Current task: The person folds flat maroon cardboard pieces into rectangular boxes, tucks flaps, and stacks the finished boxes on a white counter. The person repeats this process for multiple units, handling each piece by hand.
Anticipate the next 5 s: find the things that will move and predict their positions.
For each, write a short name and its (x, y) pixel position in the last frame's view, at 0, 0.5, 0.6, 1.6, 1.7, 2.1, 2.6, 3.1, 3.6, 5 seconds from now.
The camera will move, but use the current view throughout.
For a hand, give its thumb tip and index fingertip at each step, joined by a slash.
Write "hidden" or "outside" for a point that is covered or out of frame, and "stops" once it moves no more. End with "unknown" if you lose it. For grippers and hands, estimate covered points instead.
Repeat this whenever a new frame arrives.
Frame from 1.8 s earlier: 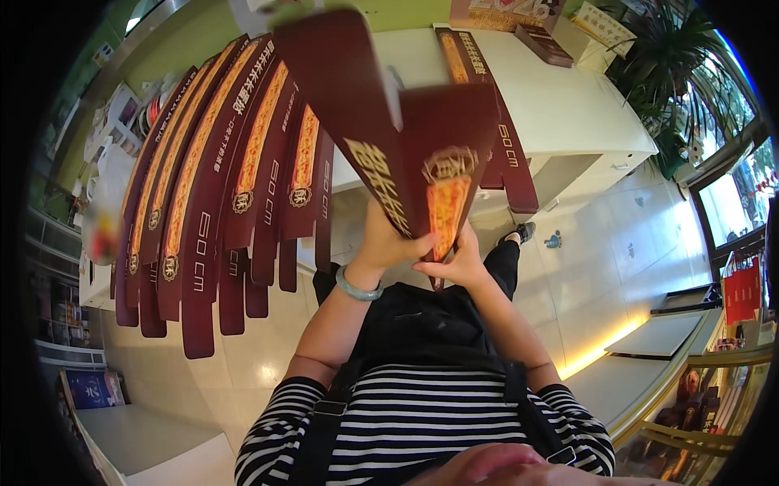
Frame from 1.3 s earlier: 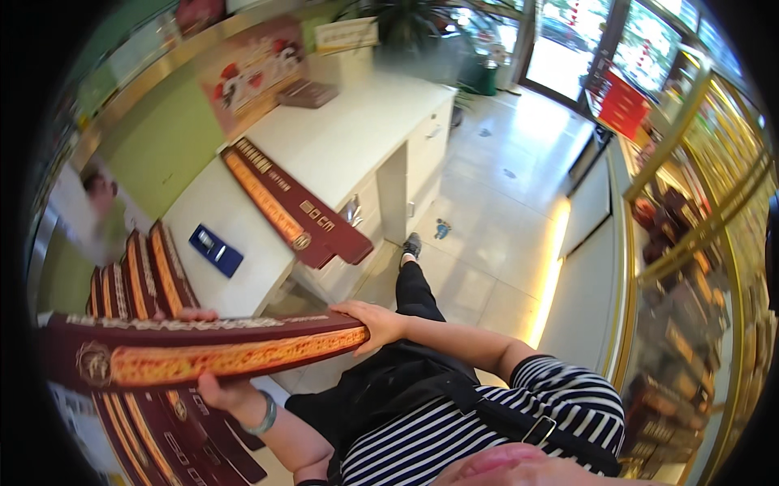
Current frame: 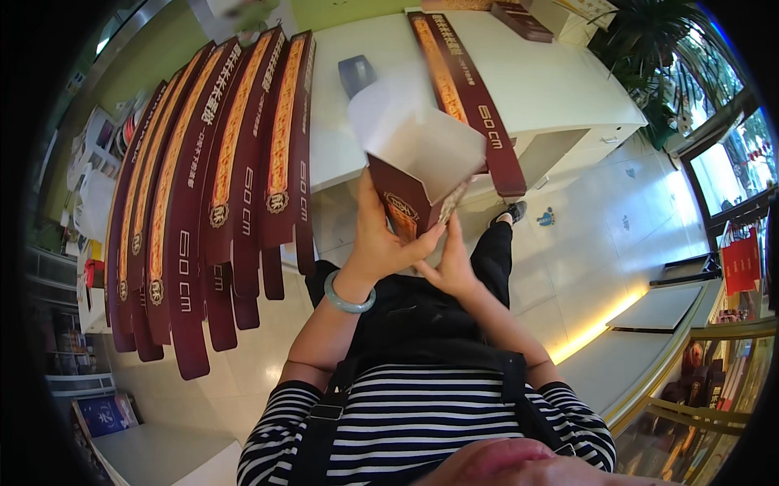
long maroon cardboard box: (416, 194) (466, 217) (461, 218) (473, 256) (472, 256) (457, 257) (454, 253) (471, 249) (473, 211) (492, 280)
left hand: (438, 232)/(381, 157) (458, 262)/(453, 196) (457, 262)/(464, 206) (465, 289)/(467, 254) (463, 288)/(465, 254) (453, 289)/(452, 253) (452, 285)/(452, 251) (462, 284)/(456, 218) (468, 255)/(466, 199) (475, 298)/(502, 267)
right hand: (410, 261)/(448, 205) (455, 269)/(508, 192) (452, 268)/(478, 196) (473, 290)/(485, 272) (473, 290)/(483, 271) (452, 289)/(468, 272) (452, 285)/(469, 272) (467, 275)/(487, 257) (535, 239)/(580, 153) (477, 268)/(498, 248)

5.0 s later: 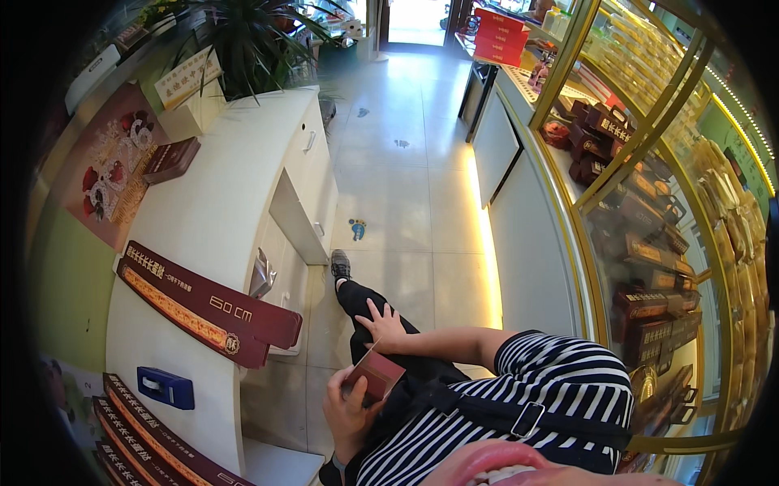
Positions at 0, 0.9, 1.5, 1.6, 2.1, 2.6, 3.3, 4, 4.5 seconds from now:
long maroon cardboard box: (372, 379) (377, 382) (377, 382) (377, 384) (378, 384) (379, 385) (371, 389) (293, 424) (287, 446)
left hand: (385, 393)/(362, 377) (388, 399)/(366, 383) (389, 401)/(366, 383) (387, 401)/(366, 384) (388, 402)/(367, 384) (391, 403)/(368, 386) (383, 406)/(361, 390) (323, 410)/(276, 407) (313, 432)/(233, 436)

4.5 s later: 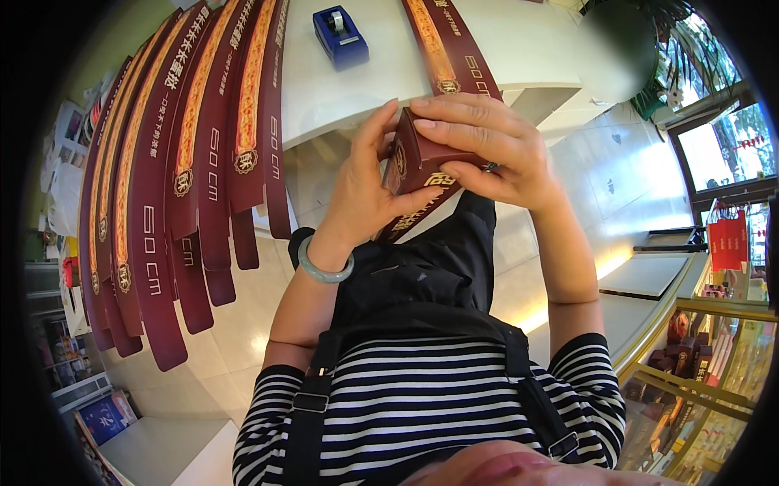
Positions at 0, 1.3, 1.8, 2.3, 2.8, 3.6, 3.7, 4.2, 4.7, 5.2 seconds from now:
long maroon cardboard box: (428, 164) (333, 255) (375, 243) (410, 149) (457, 155) (526, 154) (586, 129) outside (264, 38) outside
left hand: (438, 193)/(393, 102) (388, 273)/(365, 248) (399, 268)/(387, 239) (413, 179)/(392, 135) (429, 181)/(433, 146) (483, 231)/(458, 101) (491, 214)/(482, 108) (311, 86)/(288, 29) (248, 72)/(218, 42) (443, 194)/(445, 166)
right hand: (448, 160)/(422, 127) (343, 32)/(347, 36) (382, 49)/(387, 56) (446, 159)/(452, 113) (444, 146)/(445, 139) (432, 217)/(443, 142) (553, 148)/(512, 109) (557, 173)/(549, 160) (528, 174)/(529, 165) (424, 88)/(469, 57)

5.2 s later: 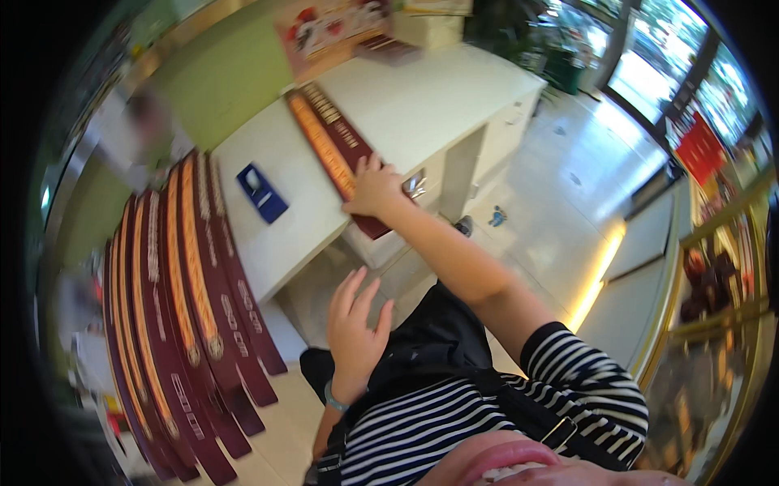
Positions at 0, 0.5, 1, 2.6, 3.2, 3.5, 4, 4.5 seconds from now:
long maroon cardboard box: (341, 152) (326, 150) (254, 274) (298, 318) (313, 318) (314, 320) (280, 342) (243, 248)
left hand: (383, 305)/(373, 283) (357, 266)/(340, 224) (261, 331)/(252, 225) (351, 346)/(309, 280) (356, 340)/(322, 281) (354, 342)/(320, 286) (222, 377)/(198, 308) (347, 301)/(324, 273)
right hand: (345, 209)/(369, 159) (390, 221)/(383, 183) (387, 334)/(375, 261) (359, 353)/(344, 285) (360, 353)/(349, 283) (357, 351)/(347, 286) (356, 336)/(340, 283) (365, 305)/(365, 288)

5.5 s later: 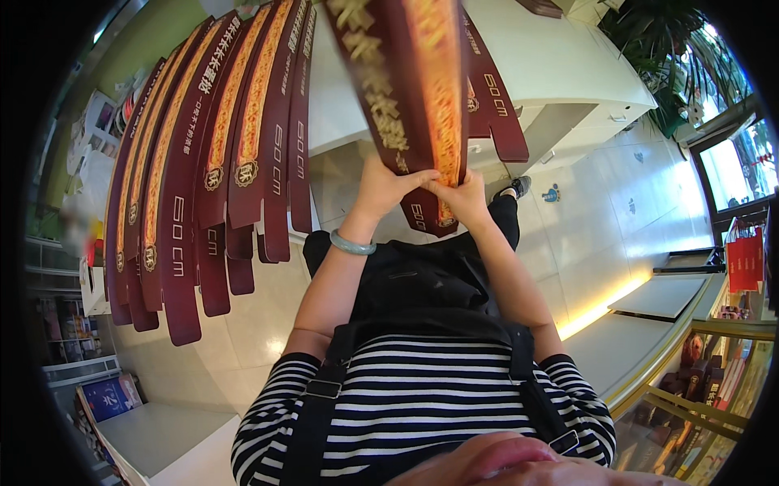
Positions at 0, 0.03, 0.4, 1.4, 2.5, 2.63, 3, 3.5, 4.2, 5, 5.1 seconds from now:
long maroon cardboard box: (414, 103) (412, 100) (420, 157) (429, 204) (455, 182) (447, 168) (423, 163) (417, 167) (387, 153) (384, 220) (384, 222)
left hand: (434, 175)/(425, 147) (434, 174)/(424, 150) (410, 117)/(397, 103) (429, 242)/(448, 193) (455, 215)/(441, 170) (448, 205)/(431, 164) (437, 199)/(390, 128) (433, 200)/(404, 125) (400, 187)/(369, 130) (394, 254)/(371, 216) (394, 256)/(373, 219)
right hand: (423, 185)/(427, 173) (423, 185)/(427, 174) (423, 215)/(429, 207) (466, 261)/(511, 199) (449, 210)/(471, 178) (459, 199)/(476, 147) (435, 189)/(419, 154) (428, 171)/(413, 146) (403, 183)/(381, 163) (369, 42)/(373, 47) (371, 48)/(372, 50)

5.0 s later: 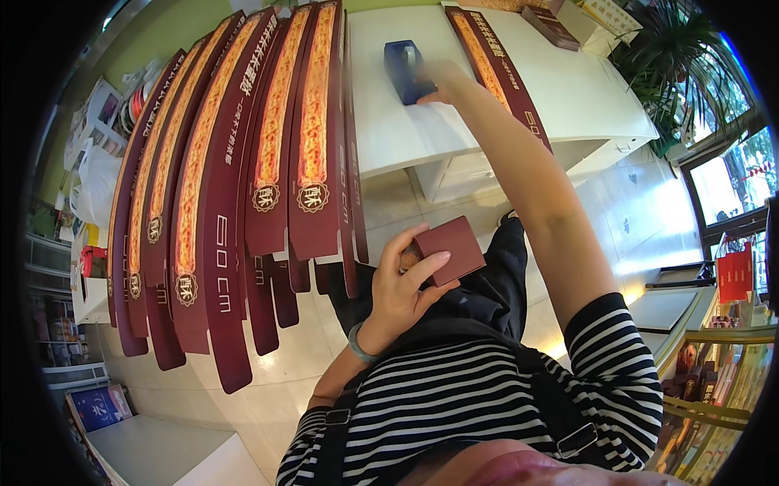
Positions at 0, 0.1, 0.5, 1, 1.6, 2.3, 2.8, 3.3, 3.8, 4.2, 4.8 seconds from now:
long maroon cardboard box: (444, 253) (443, 254) (445, 227) (493, 191) (515, 194) (618, 223) (628, 184) (457, 85) (299, 92) stops
long maroon cardboard box: (493, 67) (493, 67) (493, 67) (493, 67) (493, 67) (493, 67) (493, 67) (493, 67) (493, 67) (504, 82) (445, 118)
left hand: (455, 285)/(444, 251) (454, 287)/(444, 254) (456, 255)/(441, 221) (488, 210)/(483, 178) (510, 222)/(506, 182) (532, 260)/(541, 191) (526, 241)/(541, 183) (505, 304)/(527, 298) (485, 294)/(501, 278) (492, 294)/(506, 276) (496, 220)/(485, 166)
right hand: (412, 64)/(411, 70) (413, 70)/(411, 72) (429, 101)/(430, 103) (505, 197)/(509, 168) (514, 199)/(515, 181) (639, 249)/(617, 187) (553, 217)/(575, 187) (440, 70)/(441, 44) (465, 104)/(503, 79) (480, 123)/(517, 97) (495, 285)/(506, 205)

